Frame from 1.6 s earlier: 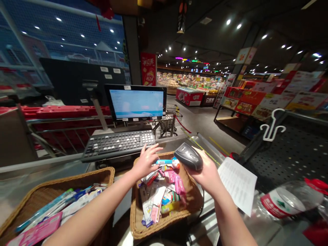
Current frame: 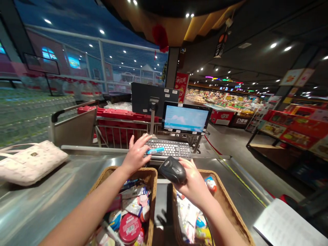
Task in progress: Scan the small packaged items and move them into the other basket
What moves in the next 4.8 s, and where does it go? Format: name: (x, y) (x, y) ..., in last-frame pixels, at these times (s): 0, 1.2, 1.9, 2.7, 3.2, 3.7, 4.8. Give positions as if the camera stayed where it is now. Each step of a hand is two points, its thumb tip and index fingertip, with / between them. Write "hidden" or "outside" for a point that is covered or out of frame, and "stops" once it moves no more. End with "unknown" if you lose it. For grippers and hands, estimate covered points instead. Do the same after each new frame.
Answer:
black handheld barcode scanner: (173, 170) (162, 177) (166, 177) (209, 171) (226, 174) (225, 173) (205, 175)
small blue candy pack: (155, 150) (142, 174) (147, 188) (146, 186) stops
left hand: (149, 154)/(150, 153) (135, 177)/(136, 177) (142, 189)/(147, 190) (186, 192)/(191, 185) (190, 224)/(201, 206) unknown
right hand: (177, 183)/(170, 170) (167, 188)/(161, 178) (170, 188)/(165, 176) (208, 180)/(207, 169) (224, 182)/(225, 170) (224, 180)/(224, 169) (204, 186)/(202, 175)

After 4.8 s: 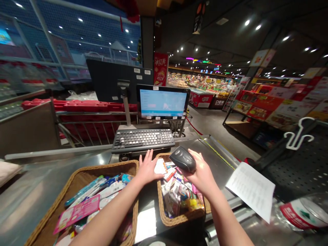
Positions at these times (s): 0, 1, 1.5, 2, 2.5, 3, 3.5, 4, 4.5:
black handheld barcode scanner: (183, 159) (173, 156) (163, 153) (156, 157) (145, 163) (134, 170) (125, 177) (141, 175) (197, 167)
white and orange chocolate box: (160, 167) (154, 149) (145, 143) (138, 145) (125, 154) (99, 175) (91, 191) (89, 189) (87, 187)
left hand: (163, 177)/(158, 160) (150, 156)/(151, 141) (139, 151)/(140, 134) (131, 153)/(133, 136) (117, 163)/(117, 145) (92, 185)/(91, 167) (85, 204)/(81, 190) (101, 184)/(104, 172) (158, 177)/(159, 166)
right hand: (182, 169)/(180, 160) (174, 165)/(171, 155) (164, 163)/(161, 153) (157, 166)/(155, 156) (145, 173)/(143, 164) (134, 180)/(132, 174) (124, 188)/(123, 178) (138, 185)/(140, 168) (192, 175)/(195, 162)

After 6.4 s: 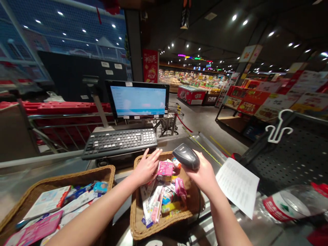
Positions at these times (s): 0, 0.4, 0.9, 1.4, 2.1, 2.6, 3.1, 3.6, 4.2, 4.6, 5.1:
black handheld barcode scanner: (187, 156) (170, 155) (143, 153) (128, 157) (111, 172) (93, 199) (88, 211) (128, 197) (194, 182) (200, 175) (198, 170)
flat pink candy box: (165, 169) (142, 150) (114, 148) (91, 151) (70, 183) (61, 225) outside outside hidden hidden hidden
white and orange chocolate egg: (176, 164) (176, 164) (176, 164) (176, 164) (176, 164) (176, 164) (176, 164) (176, 164) (176, 164) (177, 164) (177, 173)
left hand: (157, 171)/(158, 164) (134, 158)/(133, 145) (108, 157)/(108, 143) (86, 161)/(85, 146) (61, 194)/(67, 177) (52, 237)/(65, 212) outside/(72, 235) (105, 202)/(111, 187) (169, 160)/(173, 157) (175, 163)/(176, 160) (173, 176)/(177, 165)
right hand: (184, 165)/(184, 154) (167, 165)/(168, 150) (141, 162)/(141, 149) (126, 168)/(126, 154) (110, 183)/(110, 172) (96, 210)/(90, 199) (93, 226)/(84, 217) (128, 211)/(126, 188) (190, 192)/(191, 177) (197, 182)/(197, 171) (194, 176)/(194, 167)

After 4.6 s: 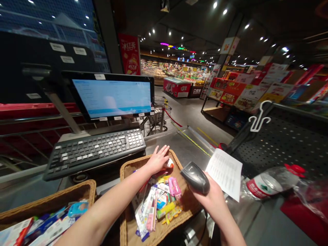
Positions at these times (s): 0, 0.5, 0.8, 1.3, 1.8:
black handheld barcode scanner: (195, 178) (192, 172) (191, 174) (194, 176) (188, 178)
white and orange chocolate egg: (169, 164) (170, 174) (171, 175) (166, 167) hidden
left hand: (167, 164)/(167, 161) (166, 179)/(169, 166) (170, 183)/(174, 170) (163, 183)/(164, 180) (169, 203)/(172, 185)
right hand: (192, 187)/(191, 173) (189, 181)/(187, 170) (189, 182)/(187, 170) (192, 186)/(190, 173) (186, 187)/(183, 175)

